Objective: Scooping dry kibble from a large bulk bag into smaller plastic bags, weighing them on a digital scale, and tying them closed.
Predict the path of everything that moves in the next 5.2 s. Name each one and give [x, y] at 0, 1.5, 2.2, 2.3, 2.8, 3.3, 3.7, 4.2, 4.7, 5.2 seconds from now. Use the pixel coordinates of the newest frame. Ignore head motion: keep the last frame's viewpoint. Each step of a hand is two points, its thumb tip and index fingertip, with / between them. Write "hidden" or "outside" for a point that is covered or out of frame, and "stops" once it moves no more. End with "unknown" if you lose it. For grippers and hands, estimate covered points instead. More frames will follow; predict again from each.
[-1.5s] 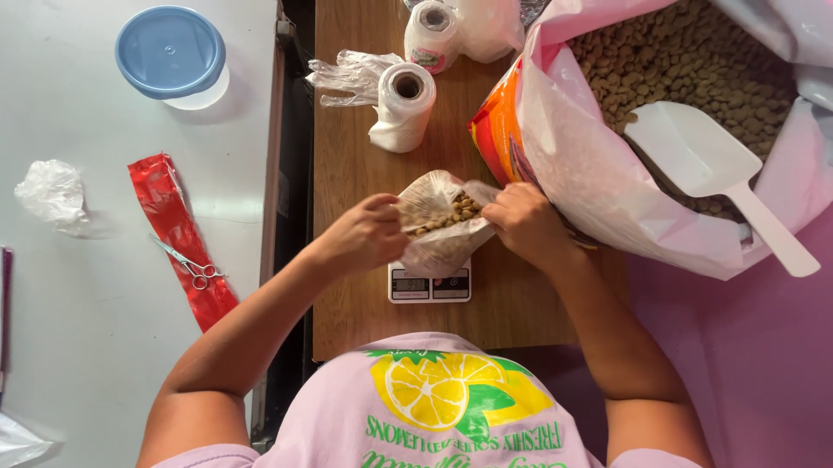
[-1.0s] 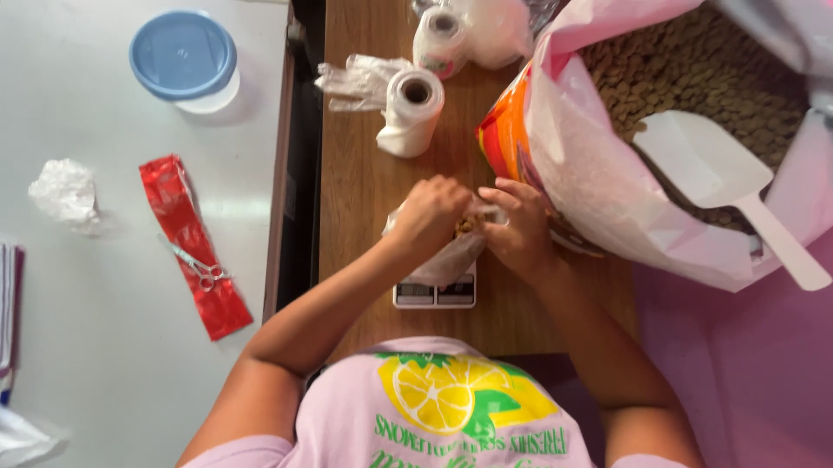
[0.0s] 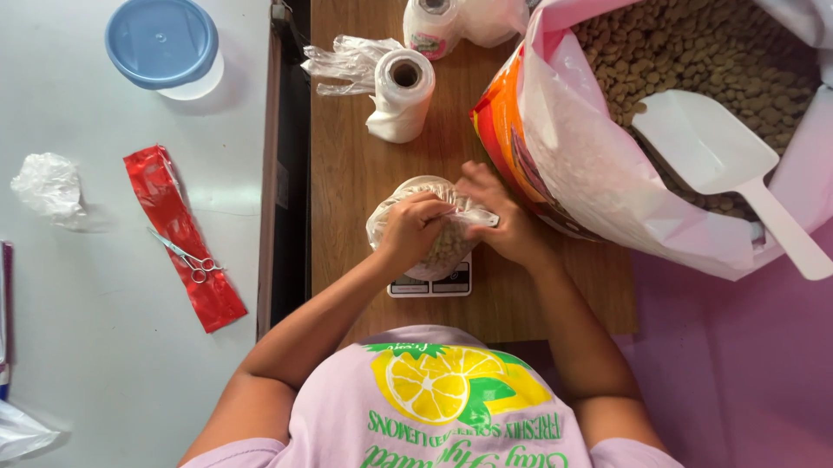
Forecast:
small clear plastic bag of kibble: [432, 234] [420, 233] [418, 226] [413, 224] [413, 242] [423, 237] [438, 247] [445, 262] [438, 247] [444, 265]
left hand: [449, 218]/[451, 211] [442, 240]/[434, 247] [459, 256]/[456, 256] [455, 254]/[452, 254] [459, 228]/[458, 229] [471, 221]/[470, 220] [460, 226]/[459, 217] [448, 230]/[431, 226] [436, 237]/[421, 237] [468, 245]/[464, 220]
right hand: [462, 234]/[458, 187] [443, 221]/[445, 221] [436, 213]/[437, 216] [437, 211]/[434, 213] [430, 236]/[436, 218] [404, 236]/[402, 237] [465, 253]/[451, 259] [482, 236]/[484, 243] [475, 236]/[469, 246] [471, 226]/[473, 233]

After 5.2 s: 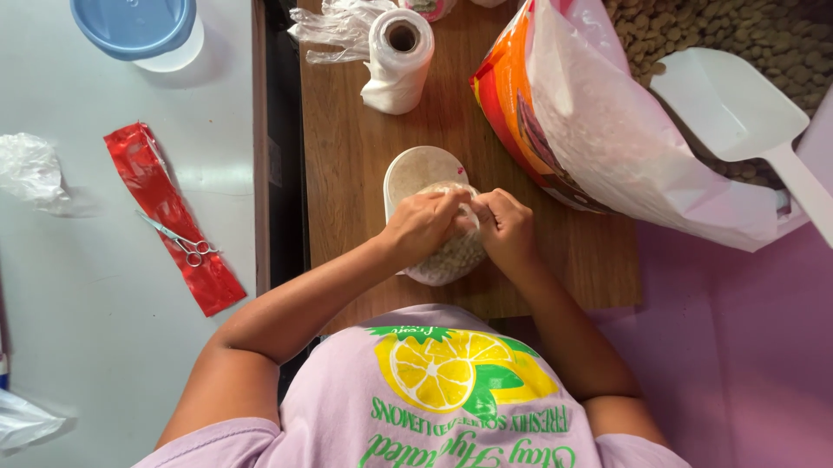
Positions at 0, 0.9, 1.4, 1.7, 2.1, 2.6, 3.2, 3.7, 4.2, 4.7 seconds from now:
small clear plastic bag of kibble: [446, 242] [447, 236] [441, 234] [440, 234] [440, 246] [444, 257] [425, 256] [438, 256] [447, 260] [474, 263]
left hand: [471, 220]/[466, 194] [474, 264]/[464, 222] [425, 244]/[402, 229] [414, 247]/[406, 244] [430, 241]/[428, 249] [433, 236]/[418, 238] [473, 262]/[458, 268] [475, 283]/[453, 287] [465, 280]/[454, 281] [465, 244]/[457, 245]
right hand: [473, 200]/[475, 208] [473, 224]/[470, 228] [472, 221]/[477, 229] [465, 233]/[461, 234] [462, 236]/[458, 237] [451, 279]/[459, 280] [438, 315]/[448, 307] [455, 315]/[457, 317] [475, 288]/[479, 280] [517, 265]/[511, 273]

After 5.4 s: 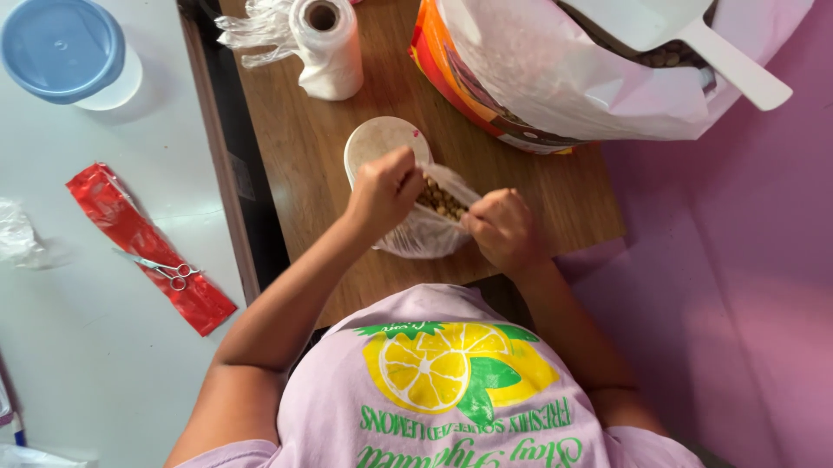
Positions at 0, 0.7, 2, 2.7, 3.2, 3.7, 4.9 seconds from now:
small clear plastic bag of kibble: [429, 217] [390, 140] [389, 131] [387, 129] [390, 128] [381, 128] [394, 133]
white plastic scoop: [655, 16] [655, 16] [648, 23] [416, 137] [411, 142] [440, 133] outside
left hand: [418, 174]/[405, 180] [371, 163]/[363, 160] [351, 148]/[349, 151] [390, 170]/[338, 97] [382, 171]/[361, 102] [377, 158]/[362, 105] [364, 146]/[371, 150]
right hand: [460, 218]/[466, 224] [423, 159]/[435, 141] [673, 121]/[661, 62] [446, 143]/[450, 131] [439, 155]/[447, 140] [479, 156]/[490, 148] outside/[761, 11]

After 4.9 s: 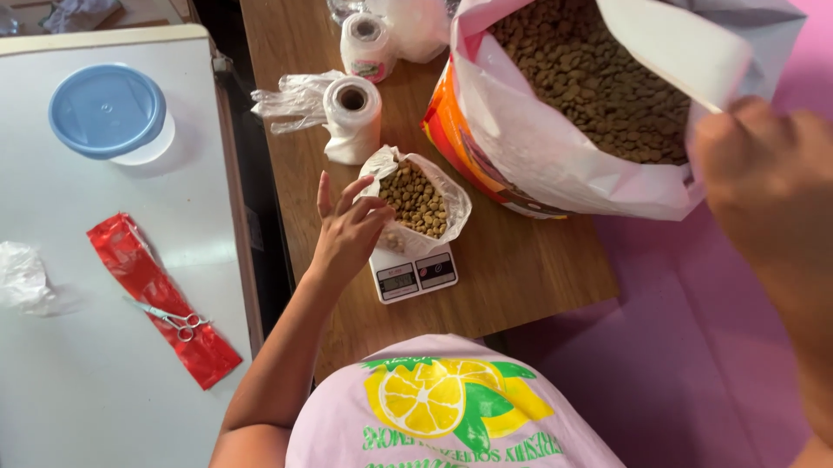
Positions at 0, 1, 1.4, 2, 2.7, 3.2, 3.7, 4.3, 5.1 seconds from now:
white plastic scoop: [679, 52] [438, 190] [423, 195] [452, 202] [564, 168] [694, 89] [559, 130] [413, 176] [429, 205]
left hand: [385, 213]/[391, 218] [409, 246]/[359, 172] [413, 242]/[365, 167] [409, 247]/[356, 173] [383, 275]/[338, 204] [358, 291]/[316, 233] [388, 289]/[332, 229] [418, 247]/[345, 194] [409, 246]/[349, 193]
right hand: [731, 114]/[720, 139] [469, 206]/[471, 204] [437, 213]/[450, 206] [490, 226]/[504, 219] [646, 208]/[659, 196] [727, 112]/[741, 121] unknown

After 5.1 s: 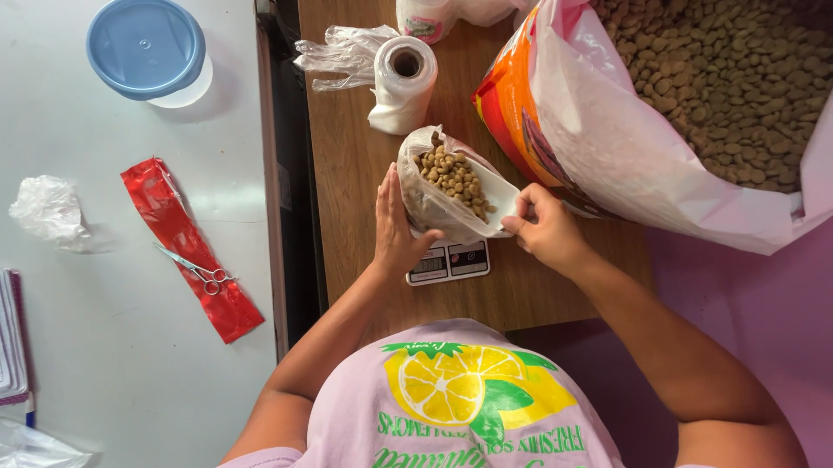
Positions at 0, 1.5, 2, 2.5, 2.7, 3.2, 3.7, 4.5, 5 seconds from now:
white plastic scoop: [474, 192] [648, 145] [787, 100] [750, 136] [501, 188] [454, 190] [505, 188] [526, 185] [531, 184]
left hand: [449, 235]/[392, 171] [457, 293]/[426, 208] [383, 284]/[348, 223] [406, 236]/[409, 209] [418, 203]/[437, 185] [405, 206]/[416, 207] [414, 211]/[420, 202] [397, 223]/[403, 207] [397, 223]/[402, 207]
right hand: [503, 219]/[518, 215] [759, 216]/[792, 202] [824, 125]/outside [780, 239]/[787, 254] [561, 237]/[543, 234] [483, 214]/[497, 205] [544, 225]/[562, 218] [564, 225]/[584, 221] [565, 225]/[584, 222]

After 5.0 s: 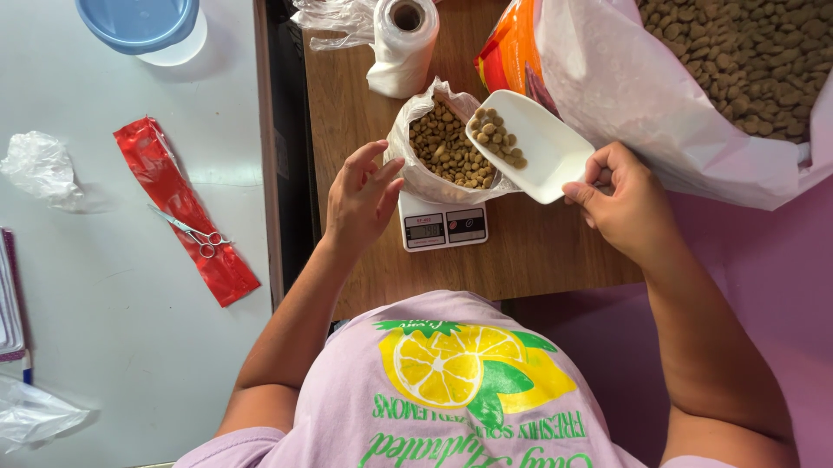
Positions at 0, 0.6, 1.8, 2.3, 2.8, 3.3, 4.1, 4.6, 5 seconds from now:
small clear plastic bag of kibble: [444, 147] [444, 147] [444, 147] [444, 147] [444, 147] [447, 138] [448, 217] [445, 241] [439, 241]
white plastic scoop: [534, 147] [533, 147] [745, 119] [754, 93] [765, 63] [777, 30] stops
left hand: [397, 178]/[402, 161] [396, 178]/[401, 161] [399, 182]/[398, 167] [394, 185]/[391, 171] [438, 196]/[450, 143] [391, 122]/[388, 137] [412, 222]/[407, 201] [413, 252]/[405, 253] [445, 236]/[442, 242]
right hand: [567, 182]/[587, 178] [567, 184]/[588, 181] [726, 213]/[762, 202] unknown

